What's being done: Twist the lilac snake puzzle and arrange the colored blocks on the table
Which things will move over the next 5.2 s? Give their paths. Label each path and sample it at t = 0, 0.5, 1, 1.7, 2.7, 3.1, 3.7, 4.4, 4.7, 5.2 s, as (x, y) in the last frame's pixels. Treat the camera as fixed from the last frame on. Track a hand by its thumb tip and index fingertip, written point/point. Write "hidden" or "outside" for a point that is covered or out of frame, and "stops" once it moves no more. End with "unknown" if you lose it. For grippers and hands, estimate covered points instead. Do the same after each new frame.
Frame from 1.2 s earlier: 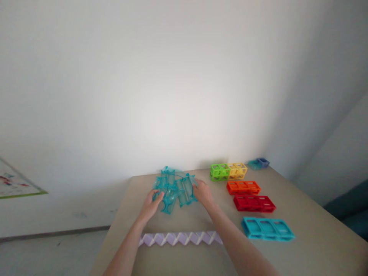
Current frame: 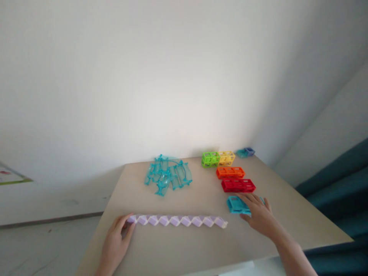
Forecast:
light blue block: (246, 205) (185, 211) (167, 237) (168, 244) (170, 250) (172, 248) (182, 256) (179, 252) (180, 260) (164, 259)
red block: (238, 186) (238, 186) (234, 183) (206, 251) (184, 245) (185, 240) (188, 237) (186, 234) (190, 241) (179, 245)
orange block: (230, 172) (230, 172) (225, 172) (195, 221) (196, 237) (195, 227) (195, 220) (194, 219) (196, 224) (191, 235)
small yellow block: (227, 159) (227, 159) (227, 159) (227, 159) (227, 159) (227, 159) (227, 159) (227, 159) (227, 159) (234, 172)
left hand: (133, 222)/(132, 215) (174, 222)/(168, 201) (162, 218)/(160, 219) (163, 218)/(159, 209) outside/(184, 240) (168, 267)/(178, 230) (180, 226)/(187, 212) (179, 221)/(186, 213) (177, 220)/(184, 213) (166, 223)/(183, 221)
right hand: (244, 209)/(235, 194) (186, 221)/(184, 197) (236, 188)/(227, 165) (198, 250)/(196, 223) (198, 253)/(194, 229) (173, 265)/(194, 225) (179, 274)/(189, 222) (183, 268)/(188, 223) (203, 212)/(203, 197) (213, 161)/(212, 151)

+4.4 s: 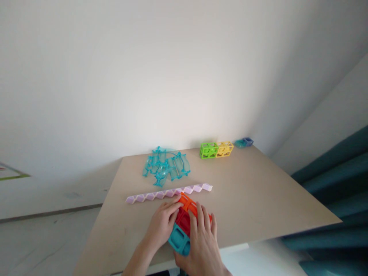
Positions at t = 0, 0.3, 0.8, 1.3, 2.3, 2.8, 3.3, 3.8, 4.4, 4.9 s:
light blue block: (178, 238) (179, 245) (164, 244) (140, 238) (139, 228) stops
red block: (185, 222) (188, 228) (177, 232) (156, 229) (153, 211) stops
orange block: (192, 208) (194, 212) (189, 223) (170, 223) (166, 204) stops
green and yellow block: (216, 150) (216, 150) (214, 150) (232, 168) (181, 221) (180, 221) (178, 222) (176, 228) (178, 230) (181, 239)
small yellow block: (225, 152) (225, 152) (233, 164) (241, 177) (193, 250) (191, 250) (188, 251) (183, 254) (186, 258) (185, 267)
left hand: (177, 210)/(185, 202) (176, 209)/(183, 202) (165, 212)/(181, 210) (157, 202)/(168, 207) (171, 217)/(163, 197) (167, 216)/(163, 198) (167, 215)/(163, 199) (171, 224)/(161, 201) (172, 226)/(163, 204) (170, 234)/(169, 210)
right hand: (182, 252)/(187, 212) (201, 201)/(202, 186) (212, 152)/(210, 142) (226, 163)/(228, 157) (187, 213)/(192, 192) (189, 211)/(191, 192) (189, 212)/(189, 195) (194, 207)/(194, 192) (186, 222)/(190, 200) (196, 206)/(196, 199)

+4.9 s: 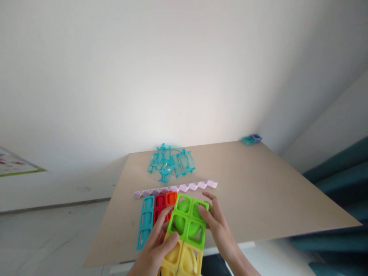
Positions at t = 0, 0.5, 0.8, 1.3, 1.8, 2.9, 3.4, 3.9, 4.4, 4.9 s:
green and yellow block: (186, 235) (187, 231) (170, 215) (165, 221) (162, 234) (172, 242) stops
small yellow block: (190, 261) (194, 258) (188, 228) (185, 244) (212, 220) (197, 227) stops
left hand: (176, 229)/(174, 206) (188, 237)/(175, 203) (172, 215)/(151, 202) (167, 218)/(143, 210) (149, 252)/(154, 210) (144, 236)/(154, 217) stops
right hand: (201, 203)/(201, 195) (193, 207)/(199, 192) (186, 227)/(184, 204) (183, 242)/(178, 206) (211, 210)/(205, 198) (192, 227)/(191, 200) stops

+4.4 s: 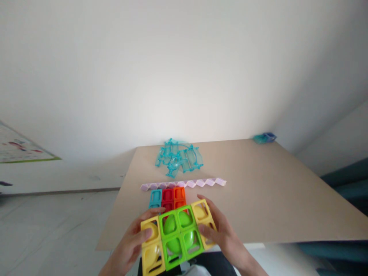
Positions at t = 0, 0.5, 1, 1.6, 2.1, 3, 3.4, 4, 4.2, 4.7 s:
red block: (168, 200) (168, 200) (168, 200) (168, 200) (168, 200) (167, 212) stops
orange block: (180, 197) (180, 197) (180, 197) (180, 197) (180, 197) (180, 202) (182, 211) stops
green and yellow block: (180, 235) (180, 236) (183, 243) (117, 224) (122, 217) stops
small yellow block: (205, 223) (205, 224) (192, 210) (122, 194) (129, 192) stops
left hand: (153, 229)/(163, 211) (153, 229)/(163, 211) (161, 257)/(178, 222) (110, 234)/(114, 223) (115, 224)/(116, 216) (164, 215)/(170, 200) (171, 221)/(171, 199) stops
right hand: (201, 223)/(198, 197) (201, 223)/(198, 197) (197, 211)/(196, 196) (199, 206)/(197, 205) (196, 209)/(195, 208) (169, 241)/(164, 212) (176, 241)/(176, 203) stops

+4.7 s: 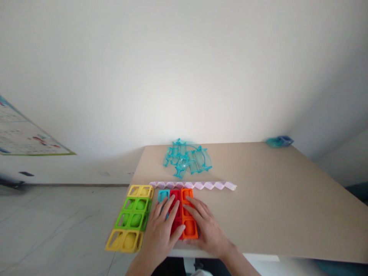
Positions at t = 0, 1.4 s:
left hand: (179, 224)/(180, 202) (142, 211)/(129, 196)

